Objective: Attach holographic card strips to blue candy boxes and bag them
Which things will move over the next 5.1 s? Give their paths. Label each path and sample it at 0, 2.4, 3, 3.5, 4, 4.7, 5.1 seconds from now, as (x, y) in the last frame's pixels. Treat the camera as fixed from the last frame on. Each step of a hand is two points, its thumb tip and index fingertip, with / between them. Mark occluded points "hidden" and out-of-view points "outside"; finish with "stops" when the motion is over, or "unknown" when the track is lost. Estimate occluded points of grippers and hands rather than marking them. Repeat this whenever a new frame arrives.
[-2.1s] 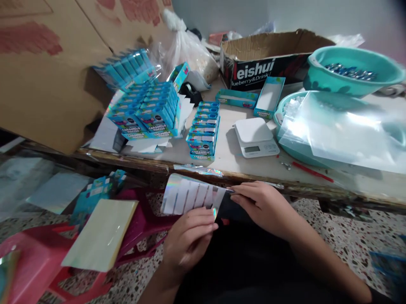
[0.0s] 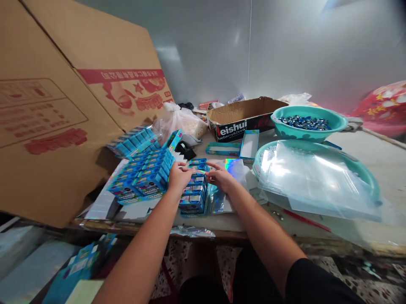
holographic strip sheet: (229, 178) hidden hidden (145, 289) (157, 280) outside (177, 194)

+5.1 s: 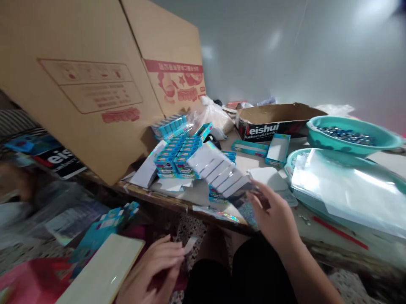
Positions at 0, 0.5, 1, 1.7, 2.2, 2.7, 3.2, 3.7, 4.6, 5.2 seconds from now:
holographic strip sheet: (222, 174) (264, 206) (272, 205) (272, 205) (272, 205) (272, 205) (272, 205) (272, 205) (272, 205) (284, 215)
holographic card strip: (189, 246) (200, 225) (203, 228) (226, 222) (233, 144) (229, 157) (234, 153) (232, 155) (231, 160) hidden
left hand: (176, 262)/(180, 261) (172, 228)/(160, 205) (187, 242)/(171, 208) (221, 215)/(216, 212) (228, 141)/(226, 143) (223, 157)/(225, 151) (229, 147)/(229, 155) (227, 150)/(227, 156) (226, 155)/(220, 152) (255, 219)/(257, 206)
right hand: (251, 196)/(248, 183) (286, 206)/(279, 195) (214, 239)/(202, 214) (222, 226)/(216, 199) (238, 145)/(237, 151) (237, 158)/(237, 162) (242, 151)/(240, 152) (236, 153)/(237, 156) (235, 167)/(238, 172) (283, 225)/(281, 221)

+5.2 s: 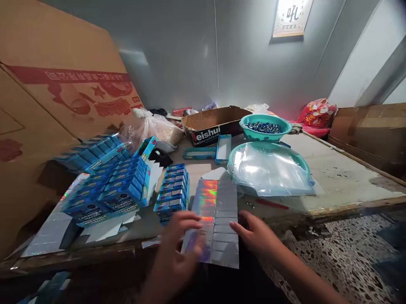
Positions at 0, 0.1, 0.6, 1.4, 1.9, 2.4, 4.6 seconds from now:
holographic strip sheet: (214, 221) (210, 215) (187, 248) (158, 236) (129, 272) outside (244, 126)
left hand: (199, 232)/(198, 219) (223, 261)/(219, 225) (179, 256)/(174, 247) (148, 267)/(157, 256) (175, 283)/(171, 258) (169, 280)/(176, 263) unknown
right hand: (231, 221)/(231, 217) (224, 223)/(222, 218) (216, 246)/(209, 214) (193, 239)/(180, 229) (188, 294)/(156, 268) (189, 270)/(179, 277) (255, 165)/(253, 159)

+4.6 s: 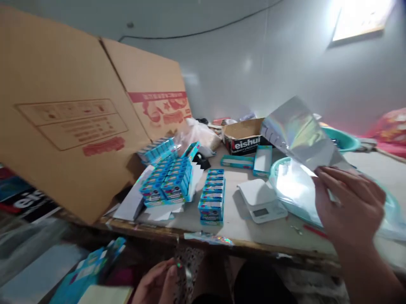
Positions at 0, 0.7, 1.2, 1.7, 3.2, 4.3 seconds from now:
holographic strip sheet: (303, 139) (314, 167) (323, 187) (323, 187) (323, 187) outside
holographic card strip: hidden (199, 249) (196, 249) (218, 209) (218, 173) hidden

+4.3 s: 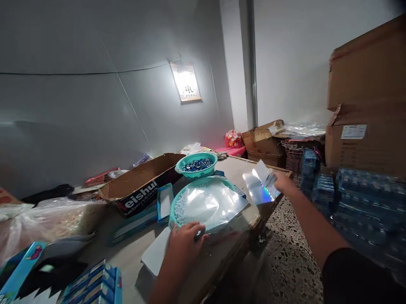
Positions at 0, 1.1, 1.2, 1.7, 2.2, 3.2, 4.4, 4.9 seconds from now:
holographic strip sheet: (261, 183) (256, 194) (256, 194) (256, 194) hidden hidden hidden hidden
clear plastic bag: (213, 205) (217, 208) (212, 208) outside hidden hidden hidden hidden
left hand: (203, 235)/(206, 229) (197, 214)/(198, 213) (184, 212)/(182, 210) outside unknown
right hand: (272, 185)/(268, 178) (270, 181)/(270, 179) (274, 186)/(273, 181) outside outside (151, 263)/(147, 261) unknown

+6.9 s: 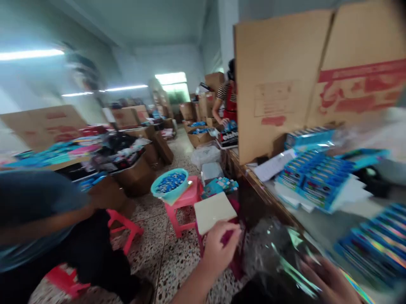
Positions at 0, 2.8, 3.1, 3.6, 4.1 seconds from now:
clear plastic bag: (279, 258) (278, 258) outside outside outside
left hand: (238, 235)/(239, 229) (260, 282)/(269, 276) outside/(271, 291) outside outside/(295, 299)
right hand: (296, 259)/(297, 258) (284, 270)/(285, 272) outside outside unknown

